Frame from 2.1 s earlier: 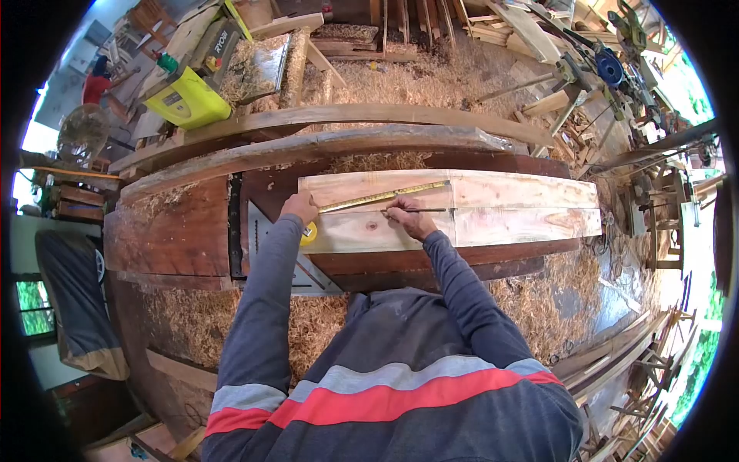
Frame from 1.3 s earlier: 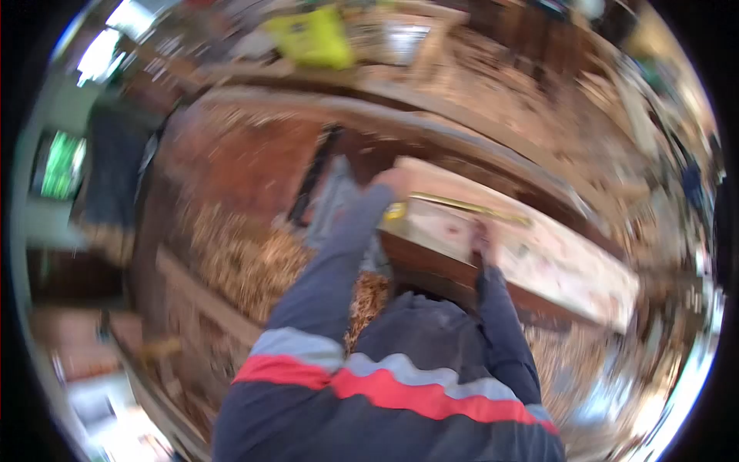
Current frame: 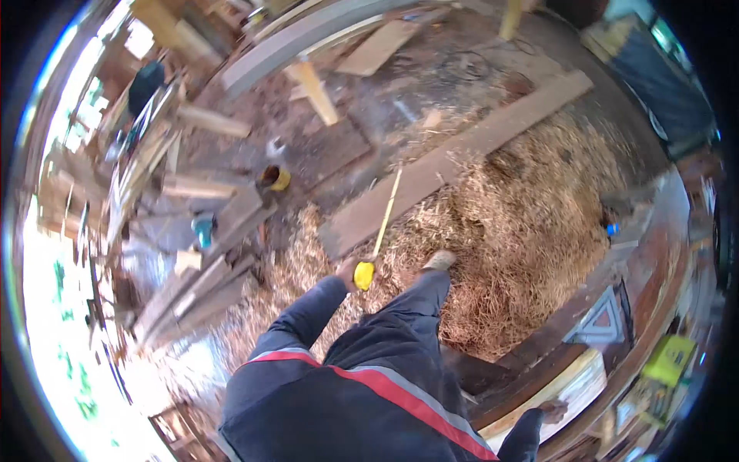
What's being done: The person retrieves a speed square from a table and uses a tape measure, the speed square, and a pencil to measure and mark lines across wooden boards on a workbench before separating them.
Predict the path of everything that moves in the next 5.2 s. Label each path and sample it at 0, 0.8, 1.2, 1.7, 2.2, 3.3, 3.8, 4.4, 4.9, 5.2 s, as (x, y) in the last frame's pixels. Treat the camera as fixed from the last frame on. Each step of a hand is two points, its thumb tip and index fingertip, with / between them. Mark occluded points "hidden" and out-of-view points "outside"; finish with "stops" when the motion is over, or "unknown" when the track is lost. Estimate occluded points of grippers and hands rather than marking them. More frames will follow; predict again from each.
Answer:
yellow tape measure: (364, 275) (224, 393) (205, 414) (204, 414) (149, 398) (92, 324) stops
left hand: (372, 260)/(376, 265) (217, 383)/(222, 383) (199, 409)/(201, 409) (200, 414)/(203, 411) (146, 397)/(148, 396) (89, 322)/(91, 322) stops
right hand: (566, 401)/(566, 403) (340, 324)/(349, 329) (245, 317)/(249, 317) (160, 333)/(163, 330) (140, 346)/(142, 343) (134, 352)/(134, 353) (127, 364)/(128, 365) (124, 364)/(126, 365) (124, 364)/(127, 367) (127, 369)/(130, 371)

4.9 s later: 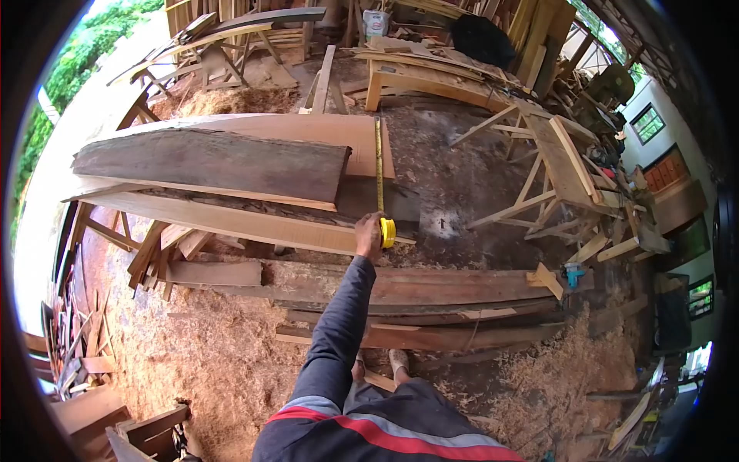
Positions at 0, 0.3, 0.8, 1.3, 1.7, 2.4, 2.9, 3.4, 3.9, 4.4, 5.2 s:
yellow tape measure: (387, 232) (389, 230) (504, 264) (563, 397) (601, 356) (645, 357) (645, 358) (664, 367) (662, 391) stops
left hand: (379, 213)/(384, 214) (372, 214)/(377, 214) (434, 220)/(436, 228) (538, 386)/(535, 389) (572, 346)/(569, 349) (627, 356)/(624, 356) (635, 359)/(632, 359) (652, 368)/(650, 368) (651, 391)/(649, 390) (651, 396)/(650, 395) (651, 398)/(651, 398)
right hand: (491, 397)/(486, 403) (486, 407)/(480, 412) (466, 437)/(461, 439) (484, 460)/(477, 453) (524, 432)/(513, 434) (587, 403)/(581, 407) (611, 413)/(609, 412) (633, 401)/(631, 402) (637, 418)/(636, 418) (639, 418)/(637, 417) (643, 412)/(642, 414)

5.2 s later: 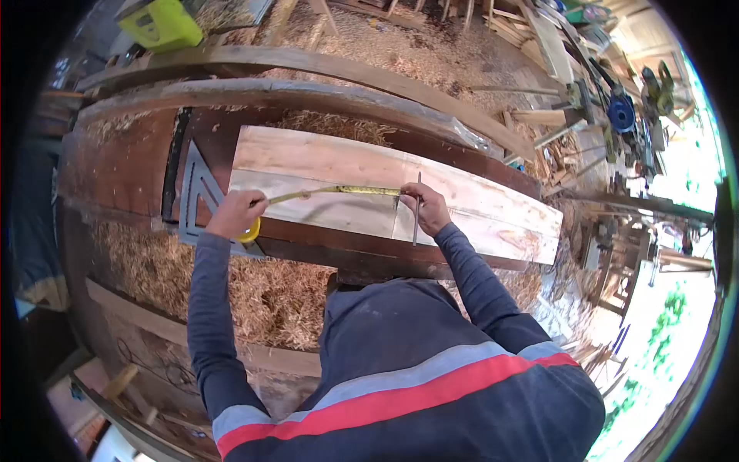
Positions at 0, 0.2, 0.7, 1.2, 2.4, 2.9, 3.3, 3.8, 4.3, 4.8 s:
yellow tape measure: (249, 230) (253, 199) (250, 193) (249, 192) (247, 230) (206, 258) (223, 139) stops
pencil: (417, 209) (412, 207) (409, 199) (412, 203) (414, 204) (401, 197) (401, 196) (401, 197) (383, 215) (382, 193)
gray speed square: (201, 199) (201, 199) (201, 199) (201, 199) (201, 199) (201, 199) (201, 199) (213, 216) (213, 288) (289, 203)
left hand: (265, 204)/(260, 203) (271, 176)/(266, 175) (271, 173)/(266, 175) (271, 172)/(266, 172) (271, 203)/(268, 197) (194, 233)/(202, 237) (213, 166)/(212, 170) (212, 248)/(217, 252) (218, 322)/(224, 314) (320, 225)/(352, 227)
right hand: (403, 199)/(405, 190) (402, 196)/(406, 188) (407, 186)/(410, 182) (411, 190)/(410, 187) (411, 192)/(411, 187) (404, 187)/(407, 187) (406, 189)/(409, 183) (406, 188)/(408, 185) (378, 202)/(382, 196) (332, 218)/(328, 218)

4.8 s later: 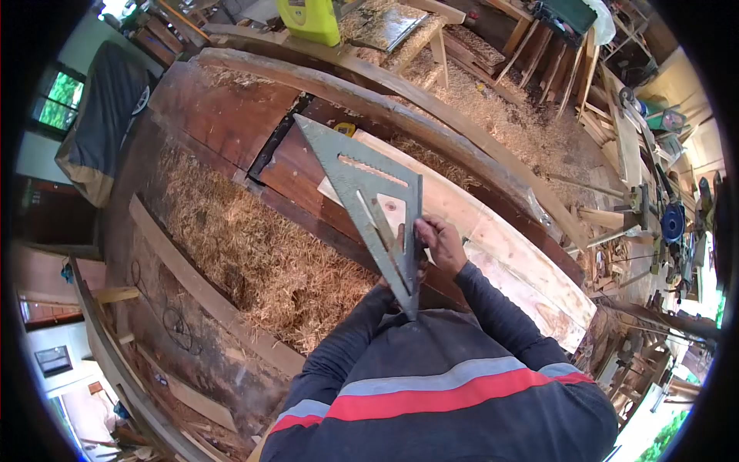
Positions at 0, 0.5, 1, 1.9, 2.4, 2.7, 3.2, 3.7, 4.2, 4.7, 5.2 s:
pencil: (458, 227) (463, 207) (458, 195) (455, 195) (450, 177) (390, 192) (431, 142) (412, 164) (391, 188) (423, 137) (394, 195)
gray speed square: (379, 206) (419, 220) (432, 215) (430, 214) (428, 215) (438, 212) (431, 211) (423, 216) (427, 220) (427, 214) (418, 224)
left hand: (401, 230)/(426, 243) (343, 227)/(378, 232) (388, 241)/(387, 244) (390, 230)/(386, 241) (390, 230)/(386, 241) (392, 228)/(382, 240) (389, 228)/(379, 234) (387, 229)/(378, 232) (388, 233)/(385, 231) (387, 235)/(381, 234) (388, 234)/(380, 234)
right hand: (418, 223)/(413, 224) (455, 188)/(454, 184) (457, 184)/(458, 185) (454, 181)/(456, 182) (426, 170)/(425, 174) (374, 210)/(379, 219) (414, 152)/(423, 158) (412, 172)/(416, 167) (374, 206)/(379, 211) (411, 157)/(417, 163) (402, 190)/(403, 186)

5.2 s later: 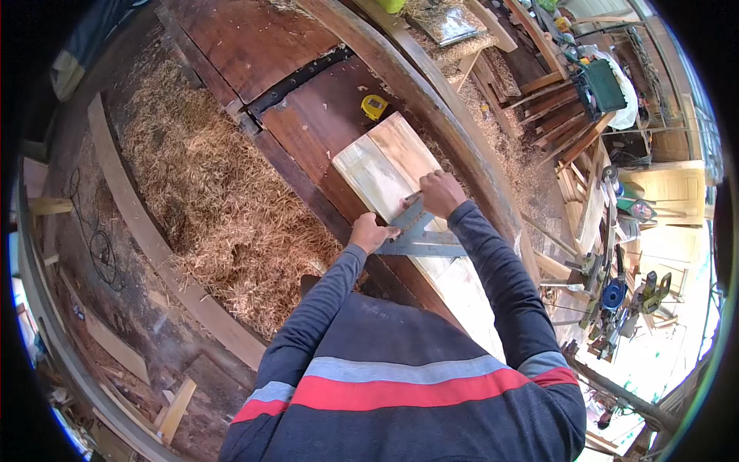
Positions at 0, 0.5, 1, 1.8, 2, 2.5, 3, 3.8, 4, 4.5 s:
pencil: (416, 195) (425, 220) (440, 347) (434, 393) (439, 395) hidden hidden hidden hidden hidden
gray speed square: (427, 231) (445, 227) (460, 235) (300, 264) (284, 234) (260, 151) (264, 117) (267, 124) (263, 119) (305, 141)
left hand: (396, 231)/(383, 227) (390, 236)/(376, 243) (438, 266)/(435, 267) (285, 366)/(289, 363) (274, 343)/(283, 345) (242, 231)/(253, 226) (252, 173)/(259, 176) (275, 192)/(281, 196) (275, 190)/(278, 191) (301, 217)/(306, 218)
right hand: (426, 194)/(428, 190) (394, 225)/(391, 223) (427, 323)/(423, 320) (437, 382)/(431, 379) (444, 386)/(440, 383) (394, 394)/(391, 395) (353, 403)/(348, 404) (349, 397)/(345, 398) (353, 395)/(349, 396) (370, 391)/(364, 391)

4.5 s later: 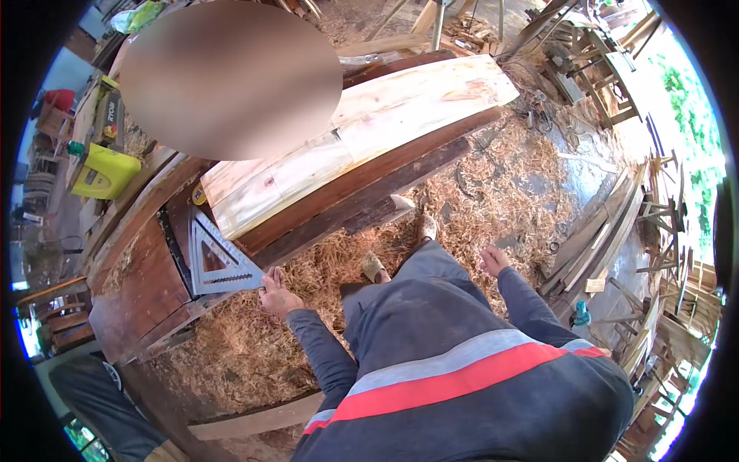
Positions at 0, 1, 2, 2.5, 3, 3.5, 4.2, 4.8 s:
pencil: hidden hidden (420, 95) (417, 92) (435, 104) hidden hidden (455, 138)
pale wooden board: (369, 141) (369, 141) (373, 169) (377, 174) (386, 185) (405, 189) (404, 182) (388, 187)
left hand: (261, 279)/(266, 274) (228, 226)/(226, 236) (211, 208)/(219, 224) (211, 213)/(219, 221) (224, 256)/(229, 258) (230, 269)/(238, 268) (320, 222)/(307, 205) (332, 207)/(315, 191)
right hand: (482, 252)/(481, 258) (492, 241)/(492, 246) (410, 86)/(419, 81) (407, 89)/(414, 82) (423, 112)/(431, 107) (440, 145)/(444, 135) (450, 140)/(447, 130) (446, 128)/(446, 123)

